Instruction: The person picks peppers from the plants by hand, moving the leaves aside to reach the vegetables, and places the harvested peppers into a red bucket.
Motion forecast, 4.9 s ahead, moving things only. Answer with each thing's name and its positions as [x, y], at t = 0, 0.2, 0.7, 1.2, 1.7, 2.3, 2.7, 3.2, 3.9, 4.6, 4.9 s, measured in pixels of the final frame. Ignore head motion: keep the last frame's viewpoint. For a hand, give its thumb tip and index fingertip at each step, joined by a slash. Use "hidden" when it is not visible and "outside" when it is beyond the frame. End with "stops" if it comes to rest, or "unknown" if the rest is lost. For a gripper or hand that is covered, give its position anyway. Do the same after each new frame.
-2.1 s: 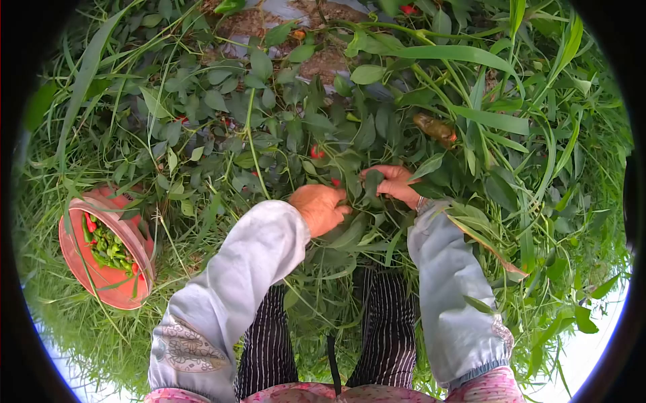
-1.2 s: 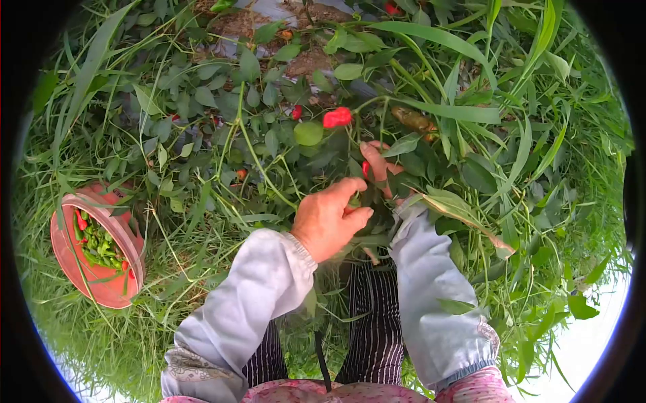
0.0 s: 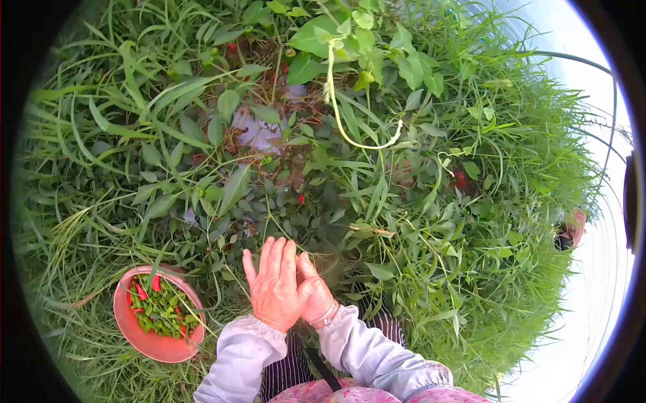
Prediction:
handful of red and green peppers: hidden hidden [356, 230] [397, 209] [379, 209] [382, 198] [383, 197] [366, 201] [388, 193] [365, 202] [356, 207]
broad-leaved vine: [338, 45] [338, 45] [338, 45] [280, 84] [260, 119] [382, 56] [353, 52] [280, 63] [363, 79] stops
leafy pepper plant: hidden hidden [417, 144] [417, 144] [417, 144] [417, 144] [417, 144] [417, 144] [381, 129] [349, 168] [352, 169]
left hand: [317, 281]/[288, 245] [328, 272]/[299, 235] [397, 123]/[394, 105] [313, 175]/[296, 177] [302, 203]/[292, 203] [442, 103]/[449, 93] [330, 127]/[315, 114] [256, 135]/[257, 128] [382, 110]/[388, 94] [345, 150]/[345, 144] [345, 149]/[345, 139]
right hand: [304, 253]/[277, 247] [308, 237]/[283, 233] [375, 212]/[342, 215] [419, 204]/[403, 190] [401, 198]/[379, 190] [397, 190]/[380, 183] [396, 187]/[380, 182] [381, 191]/[365, 186] [393, 178]/[378, 176] [369, 183]/[355, 189] [361, 186]/[346, 191]

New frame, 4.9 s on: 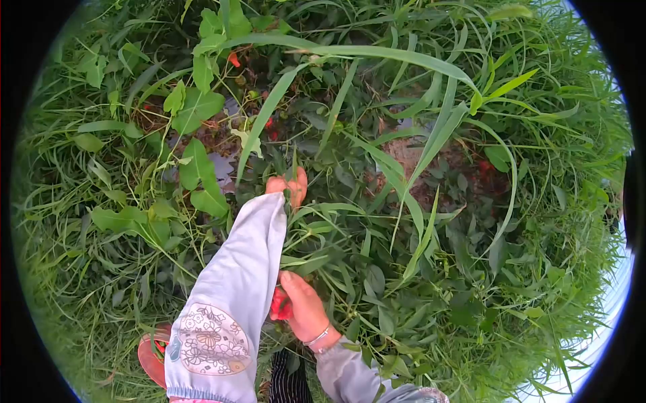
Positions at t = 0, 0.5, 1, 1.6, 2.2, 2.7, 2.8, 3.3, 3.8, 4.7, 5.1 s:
handful of red and green peppers: [281, 305] [293, 298] [294, 300] [282, 308] hidden hidden hidden hidden hidden hidden hidden
handful of green peppers: hidden hidden hidden hidden hidden hidden hidden hidden hidden [313, 253] [332, 255]
leafy pepper plant: [321, 201] [326, 154] [328, 184] [328, 218] [334, 249] [315, 262] [308, 264] [297, 284] [343, 262] [314, 255] [319, 255]
left hand: [296, 187]/[295, 171] [320, 69]/[309, 74] [326, 152]/[318, 143] [305, 189]/[295, 176] [289, 199]/[303, 186] [308, 263]/[323, 248] [300, 270]/[310, 253] [254, 232]/[270, 215] [340, 239]/[338, 231] [320, 257]/[327, 242] [342, 256]/[342, 247]
right hand: [285, 276]/[271, 281] [302, 270]/[281, 273] [302, 273]/[284, 277] [286, 281]/[271, 284] [377, 208]/[386, 193] [340, 286]/[340, 278] [340, 286]/[339, 277] [335, 288]/[333, 283] [323, 289]/[322, 288] [303, 260]/[295, 239] [298, 261]/[299, 246]

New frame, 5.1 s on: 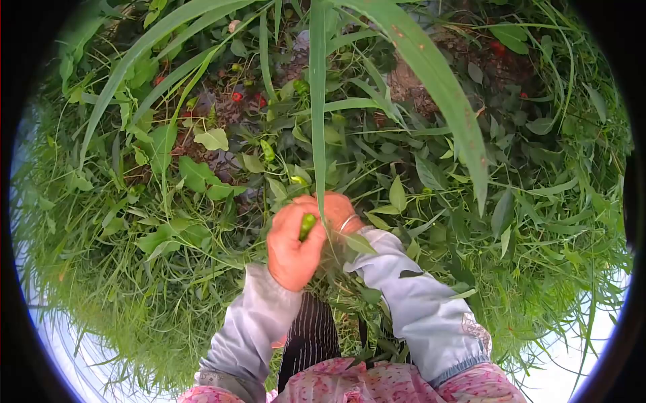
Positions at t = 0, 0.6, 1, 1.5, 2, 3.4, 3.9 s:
handful of green peppers: [307, 225] hidden hidden hidden [263, 162] hidden [263, 182]
leafy pepper plant: [323, 207] [332, 194] [337, 188] [327, 182] [308, 192] [298, 187] [294, 189]
left hand: [318, 222]/[315, 214] [316, 101]/[295, 95] [332, 132]/[322, 108] [295, 166]/[315, 133] [278, 165]/[262, 139] [280, 176]/[281, 164] [277, 193]/[279, 172]
right hand: [305, 219]/[302, 204] [305, 225]/[305, 211] [305, 226]/[305, 210] [311, 222]/[313, 201] [301, 198]/[299, 167] [322, 180]/[310, 143] [287, 181]/[277, 163]

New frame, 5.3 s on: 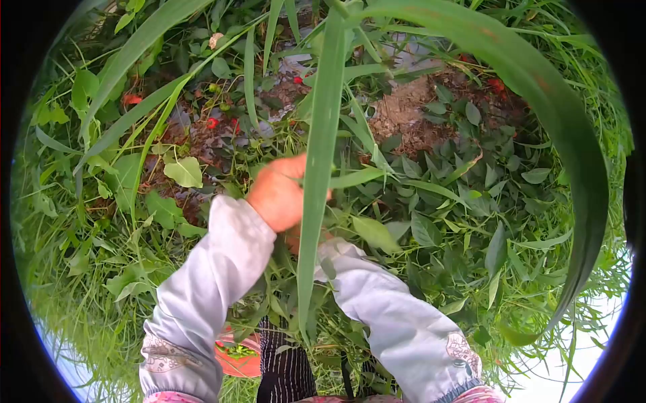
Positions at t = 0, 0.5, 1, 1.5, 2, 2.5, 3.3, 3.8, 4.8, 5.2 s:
handful of red and green peppers: hidden hidden [394, 217] [380, 213] [372, 211] hidden hidden [399, 253] hidden hidden
handful of green peppers: hidden [308, 126] hidden hidden hidden hidden hidden hidden [229, 192] [241, 199]
leafy pepper plant: [313, 227] [321, 235] [304, 246] [300, 248] [320, 254] [325, 257] [340, 265] [331, 265] [308, 257] [305, 255]
left hand: [329, 189]/[329, 180] [314, 138]/[308, 123] [285, 216]/[292, 198] [278, 219]/[290, 201] [286, 208]/[288, 192] [274, 216]/[283, 192] [295, 209]/[310, 197] [284, 213]/[297, 198] [256, 203]/[254, 185] [251, 204]/[254, 192]
right hand: [268, 228]/[260, 210] [291, 231]/[287, 203] [381, 192]/[371, 181] [298, 185]/[306, 171] [384, 181]/[374, 179] [359, 214]/[357, 215] [367, 239]/[369, 226] [391, 256]/[397, 245] [317, 190]/[321, 194] [320, 191]/[318, 194]

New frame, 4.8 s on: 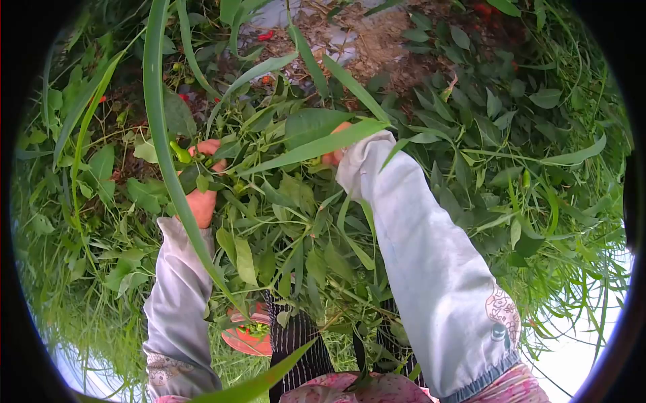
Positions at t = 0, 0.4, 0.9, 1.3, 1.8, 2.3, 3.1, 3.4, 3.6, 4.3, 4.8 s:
handful of red and green peppers: hidden hidden [342, 184] [397, 203] [481, 306] hidden hidden hidden hidden hidden hidden
handful of green peppers: [192, 157] [206, 162] [194, 182] [179, 212] [150, 294] hidden hidden hidden hidden hidden hidden
leafy pepper plant: [283, 212] [285, 213] [301, 201] [322, 207] [314, 141] stops
left hand: [222, 163]/[217, 145] [217, 165]/[219, 152] [247, 188]/[245, 167] [255, 184]/[276, 152] [183, 285]/[142, 269] unknown
right hand: [295, 141]/[302, 145] [298, 140]/[298, 146] [323, 160]/[315, 159] [402, 194]/[380, 179] [503, 289]/[472, 245] unknown

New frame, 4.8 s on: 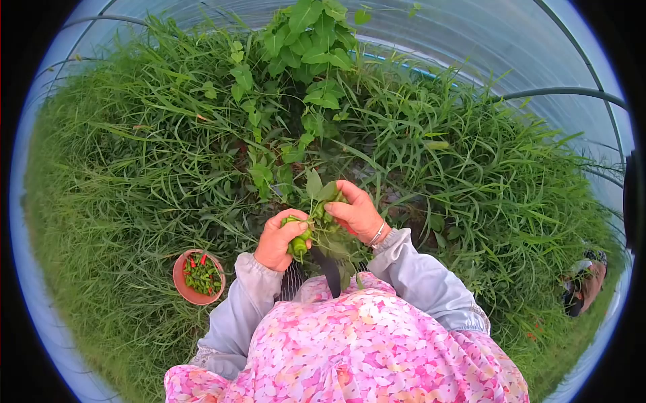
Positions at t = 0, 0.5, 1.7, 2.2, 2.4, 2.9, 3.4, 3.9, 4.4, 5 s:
handful of red and green peppers: [329, 205] [348, 208] [205, 263] hidden hidden hidden hidden hidden hidden hidden
handful of green peppers: [297, 238] [270, 240] [211, 313] [205, 324] [195, 320] [201, 300] [185, 295] [185, 296] hidden hidden
leafy pepper plant: [327, 228] [327, 228] [327, 228] [327, 228] [327, 228] [327, 228] [327, 228] [327, 228] [327, 228] [326, 254]
left hand: [304, 225]/[306, 219] [280, 248]/[279, 229] [205, 307]/[205, 306] [199, 319]/[199, 317] [190, 315]/[190, 313] [199, 293]/[199, 292] [181, 287]/[182, 286] [177, 288]/[180, 287] [217, 258]/[218, 255] [332, 184]/[334, 181]
right hand: [326, 205]/[325, 191] [353, 193]/[339, 186] [195, 255]/[198, 257] [164, 298]/[169, 295] [189, 317]/[188, 313] [214, 292]/[217, 289] [246, 272]/[244, 261] [261, 262]/[261, 256] [314, 187]/[315, 176] [326, 226]/[322, 214]

